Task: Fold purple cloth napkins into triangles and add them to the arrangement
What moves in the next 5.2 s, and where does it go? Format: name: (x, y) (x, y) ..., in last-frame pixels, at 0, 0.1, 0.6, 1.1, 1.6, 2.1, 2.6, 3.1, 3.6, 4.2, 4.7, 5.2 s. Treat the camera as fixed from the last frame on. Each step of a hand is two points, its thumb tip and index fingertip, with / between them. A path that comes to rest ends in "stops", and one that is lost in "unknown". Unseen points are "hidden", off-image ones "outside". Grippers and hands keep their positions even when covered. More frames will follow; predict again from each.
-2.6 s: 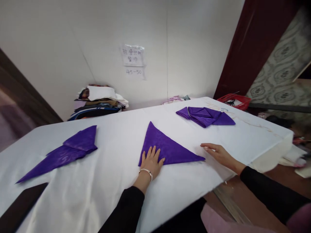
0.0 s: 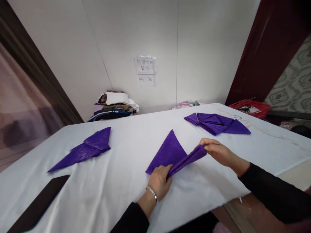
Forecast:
purple cloth napkin: (173, 157) (174, 153) (169, 152) (169, 153) (169, 153) (169, 153) (169, 154) (169, 153) (169, 153) (169, 153) (170, 151) (173, 148)
left hand: (169, 175)/(173, 166) (165, 173)/(167, 163) (153, 165)/(153, 159) (151, 165)/(151, 158) (151, 166)/(150, 159) (150, 163)/(150, 160) (150, 164)/(150, 160) (150, 163)/(149, 159) (149, 163)/(149, 160) (150, 164)/(149, 164) (150, 164)/(150, 167) (150, 166)/(150, 167)

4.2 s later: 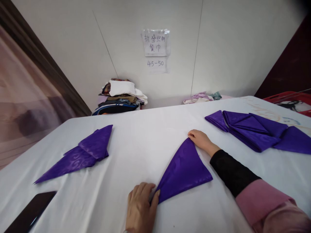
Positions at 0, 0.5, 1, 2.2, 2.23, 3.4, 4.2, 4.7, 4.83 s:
purple cloth napkin: (185, 173) (186, 171) (192, 168) (194, 167) (194, 166) (179, 197) (179, 200) stops
left hand: (157, 191)/(156, 189) (157, 192)/(157, 196) (157, 196)/(157, 198) (160, 193)/(158, 204) (160, 194)/(157, 205) outside/(139, 225) (170, 218)/(172, 209) (175, 232)/(174, 221) (175, 232)/(174, 220)
right hand: (190, 136)/(189, 138) (191, 133)/(192, 137) (200, 133)/(201, 136) (204, 128)/(204, 130) (204, 127)/(205, 129) (234, 199)/(223, 195) (214, 214)/(206, 208) (216, 225)/(210, 218) (217, 220)/(209, 216)

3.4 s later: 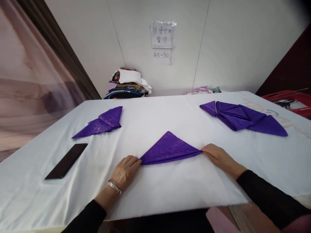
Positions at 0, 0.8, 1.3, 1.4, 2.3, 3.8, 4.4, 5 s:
left hand: (138, 164)/(142, 162) (163, 159)/(164, 155) (165, 164)/(165, 161) (165, 164)/(165, 160) (161, 162)/(164, 161) (131, 164)/(132, 167) (159, 158)/(160, 149) (177, 167)/(178, 153)
right hand: (206, 153)/(200, 151) (190, 156)/(186, 154) (191, 162)/(188, 161) (192, 161)/(187, 160) (194, 160)/(188, 159) (197, 158)/(190, 157) (197, 158)/(190, 157) (214, 150)/(210, 150)

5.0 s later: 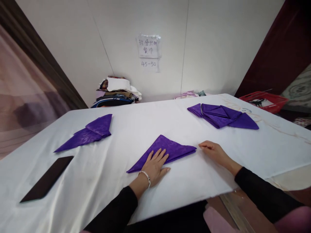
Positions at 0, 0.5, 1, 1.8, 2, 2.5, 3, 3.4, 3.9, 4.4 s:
purple cloth napkin: (163, 150) (162, 150) (162, 150) (162, 150) (162, 150) (162, 150) (163, 151) (172, 161) (165, 165) (165, 162)
left hand: (169, 169)/(170, 155) (167, 165)/(169, 155) (163, 163)/(169, 157) (163, 162)/(167, 160) (163, 162)/(167, 160) (163, 162)/(167, 160) (162, 163)/(167, 161) (179, 184)/(181, 166) (169, 169)/(166, 161) (163, 162)/(162, 160)
right hand: (201, 147)/(198, 149) (192, 147)/(196, 152) (193, 149)/(199, 155) (193, 153)/(198, 157) (194, 156)/(196, 157) (194, 156)/(194, 155) (195, 157)/(196, 157) (194, 176)/(191, 176) (151, 154)/(152, 157) (154, 152)/(152, 146)

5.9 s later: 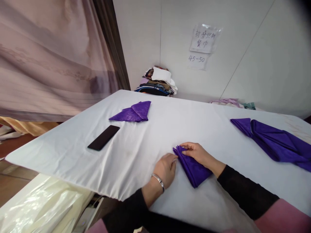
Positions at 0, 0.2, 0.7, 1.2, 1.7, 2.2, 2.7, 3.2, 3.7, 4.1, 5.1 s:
purple cloth napkin: (194, 168) (194, 169) (194, 169) (193, 169) (193, 169) (194, 169) (193, 166) (195, 164) (194, 164) (194, 156) (188, 157)
left hand: (175, 162)/(181, 158) (170, 151)/(174, 147) (172, 148)/(177, 149) (172, 148)/(175, 150) (171, 147)/(175, 145) (176, 149)/(179, 142) (175, 148)/(177, 150) (175, 147)/(178, 148) (174, 149)/(177, 150) (177, 140)/(177, 141) (172, 164)/(174, 166)
right hand: (182, 153)/(179, 146) (182, 153)/(179, 147) (182, 152)/(179, 147) (181, 150)/(178, 145) (179, 150)/(176, 144) (180, 150)/(177, 143) (192, 158)/(187, 150) (225, 164)/(220, 159) (216, 165)/(212, 161) (219, 158)/(217, 159) (192, 169)/(188, 152)

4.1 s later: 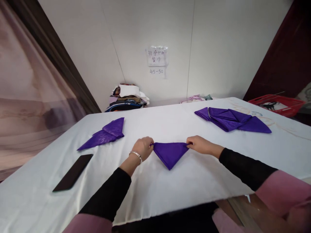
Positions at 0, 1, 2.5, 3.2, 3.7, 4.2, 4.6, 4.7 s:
left hand: (152, 145)/(153, 145) (153, 168)/(156, 169) (172, 161)/(168, 150) stops
right hand: (188, 146)/(188, 147) (169, 164)/(164, 152) (206, 158)/(203, 155) (195, 157)/(195, 159) (196, 156)/(193, 158) (196, 155)/(194, 158) (196, 155)/(195, 159) (199, 156)/(197, 160)

